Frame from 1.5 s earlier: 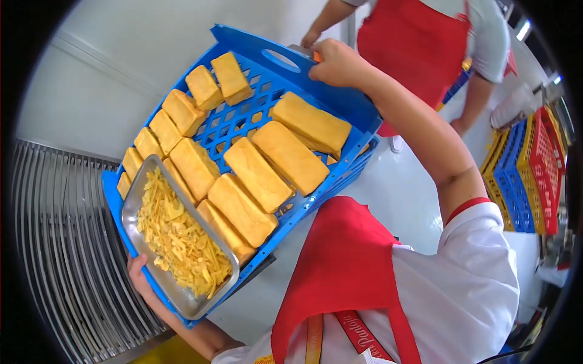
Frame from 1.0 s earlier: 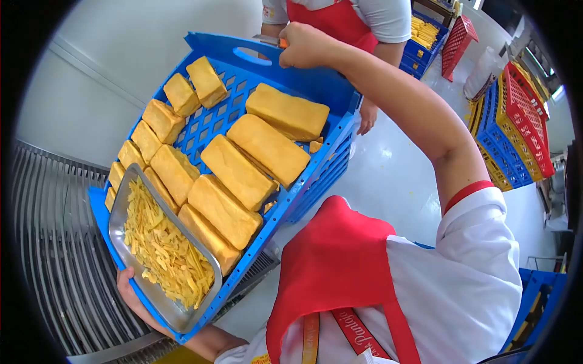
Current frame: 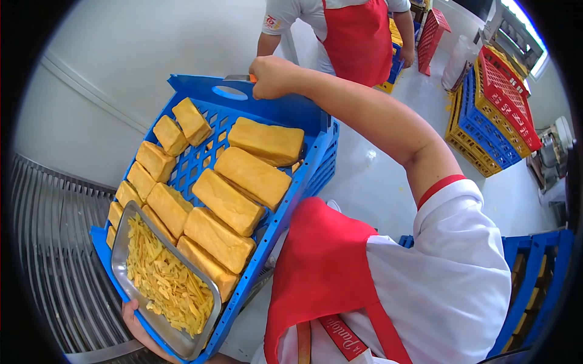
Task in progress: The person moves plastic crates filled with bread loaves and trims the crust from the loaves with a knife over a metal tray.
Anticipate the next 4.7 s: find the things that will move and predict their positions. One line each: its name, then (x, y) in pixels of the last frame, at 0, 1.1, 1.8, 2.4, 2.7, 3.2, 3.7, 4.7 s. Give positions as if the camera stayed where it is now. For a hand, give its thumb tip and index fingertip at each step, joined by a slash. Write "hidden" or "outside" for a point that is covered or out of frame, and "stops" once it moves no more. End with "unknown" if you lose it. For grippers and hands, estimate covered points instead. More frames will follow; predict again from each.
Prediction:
blue plastic crate: (211, 202) (207, 201) (207, 198) (197, 203) (195, 197) (197, 201) (198, 196) (201, 210)
metal tray of crust trimmings: (165, 278) (162, 282) (160, 274) (156, 271) (155, 263) (159, 258) (156, 251) (253, 192)
orange-handled knife: (251, 78) (267, 100) (265, 98) (270, 111) (286, 153) (310, 198) (309, 198) (331, 270)
bread loaf: (209, 267) (205, 279) (203, 269) (199, 264) (194, 267) (198, 271) (196, 262) (188, 270)
bread loaf: (219, 239) (215, 253) (215, 245) (212, 245) (209, 254) (211, 263) (211, 255) (198, 271)
bread loaf: (192, 121) (196, 132) (198, 126) (192, 128) (197, 137) (219, 149) (224, 140) hidden
bread loaf: (169, 208) (167, 224) (168, 214) (163, 212) (163, 220) (172, 228) (173, 219) (165, 224)
left hand: (144, 312)/(142, 300) (133, 308)/(122, 290) (126, 293)/(122, 277) (126, 285)/(123, 269) (135, 268)/(131, 254) (140, 254)/(137, 244) (139, 247)/(135, 241) (195, 285)/(180, 272)
right hand: (259, 95)/(259, 84) (274, 114)/(271, 107) (273, 110)/(271, 106) (272, 125)/(274, 115) (284, 161)/(287, 153) (298, 201)/(308, 191) (298, 201)/(310, 189) (301, 236)/(309, 229)

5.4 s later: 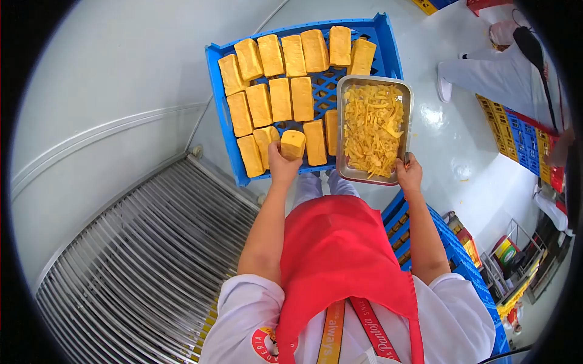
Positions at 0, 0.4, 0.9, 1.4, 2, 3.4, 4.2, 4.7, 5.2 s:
metal tray of crust trimmings: (373, 129) (346, 125) (354, 133) (354, 133) (354, 133) (355, 127) (399, 121) (405, 115) (308, 172)
orange-handled knife: (407, 162) (385, 149) (373, 154) (372, 162) (376, 154) (403, 174) (429, 189) (449, 178) (354, 174)
bread loaf: (292, 145) (290, 148) (326, 162) (338, 161) (318, 146) (293, 142) (288, 143) stops
bread loaf: (315, 142) (315, 142) (315, 142) (315, 142) (315, 142) (315, 142) (303, 142) (317, 144) (316, 141)
left hand: (299, 158)/(282, 144) (300, 159)/(286, 137) (326, 175)/(325, 148) (338, 174)/(340, 143) (306, 132)/(321, 136) (298, 149)/(281, 127) (297, 124)/(310, 130) (329, 165)/(306, 146) (285, 192)/(286, 189)
right hand: (398, 159)/(403, 163) (380, 145)/(392, 142) (353, 149)/(363, 155) (355, 167)/(364, 172) (364, 152)/(370, 156) (389, 151)/(391, 149) (425, 162)/(425, 159) (438, 152)/(437, 149) (356, 175)/(354, 169)

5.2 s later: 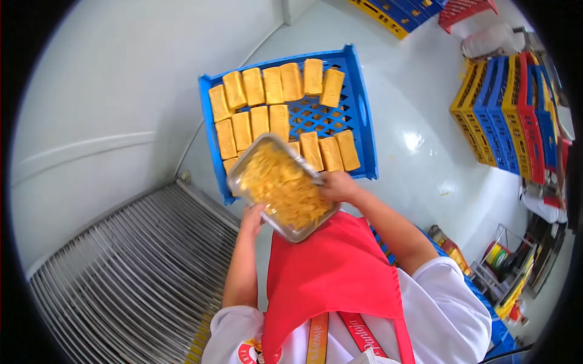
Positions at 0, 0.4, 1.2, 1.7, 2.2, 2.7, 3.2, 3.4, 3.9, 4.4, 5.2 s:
metal tray of crust trimmings: (282, 187) (261, 182) (268, 203) (264, 211) (266, 215) (266, 217) (266, 218) (264, 215) (313, 155) (321, 148) (324, 142)
orange-handled knife: (326, 184) (328, 173) (271, 210) (271, 210) (271, 210) (271, 210) (271, 210) (271, 210) (331, 152) (336, 151) (318, 161)
bread loaf: (260, 121) (260, 121) (260, 121) (260, 121) (260, 121) (260, 121) (260, 121) (260, 121) (260, 121) (262, 121) (278, 143)
left hand: (264, 203)/(266, 200) (253, 202)/(253, 199) (264, 226)/(260, 218) (261, 235)/(258, 227) (263, 238)/(263, 235) (269, 240)/(270, 238) (268, 242)/(267, 237) (264, 240)/(263, 233) (301, 165)/(303, 166) (273, 126)/(264, 120) (266, 132)/(277, 136)
right hand: (322, 189)/(322, 184) (323, 178)/(332, 171) (318, 101)/(332, 83) (348, 86)/(330, 84) (265, 127)/(284, 102) (261, 118)/(289, 94) (258, 114)/(279, 104) (261, 121)/(281, 101) (322, 163)/(323, 148) (334, 155)/(336, 139) (315, 155)/(313, 149)

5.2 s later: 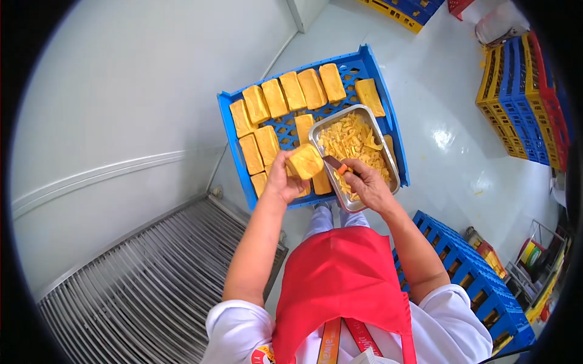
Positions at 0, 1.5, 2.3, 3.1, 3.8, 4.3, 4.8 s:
orange-handled knife: (349, 173) (374, 178) (388, 180) (379, 175) (390, 179) (389, 185) (389, 189)
bread loaf: (304, 162) (342, 167) (338, 150) (355, 160) (344, 163) (288, 132) (298, 136)
left hand: (289, 150)/(302, 153) (333, 148)/(336, 153) (345, 165)/(324, 137) (349, 165)/(350, 146) (343, 179)/(330, 147) (298, 140)/(273, 125) (284, 148)/(252, 138)
right hand: (347, 175)/(344, 168) (364, 169)/(377, 179) (376, 167)/(385, 176) (364, 162)/(373, 173) (374, 162)/(381, 172) (374, 177)/(382, 182) (374, 181)/(382, 185)

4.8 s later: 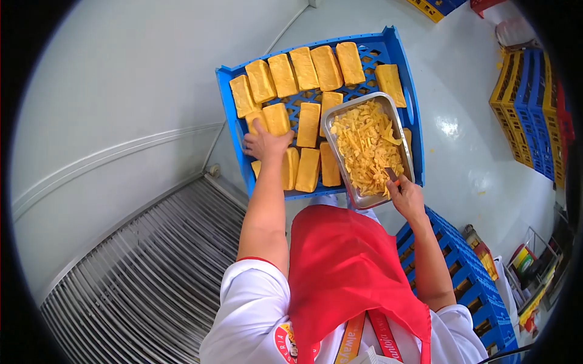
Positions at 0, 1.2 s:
orange-handled knife: (399, 185) (411, 174)
left hand: (290, 135)/(254, 121) (292, 165)/(278, 151)
right hand: (389, 183)/(397, 187) (405, 173)/(414, 162)

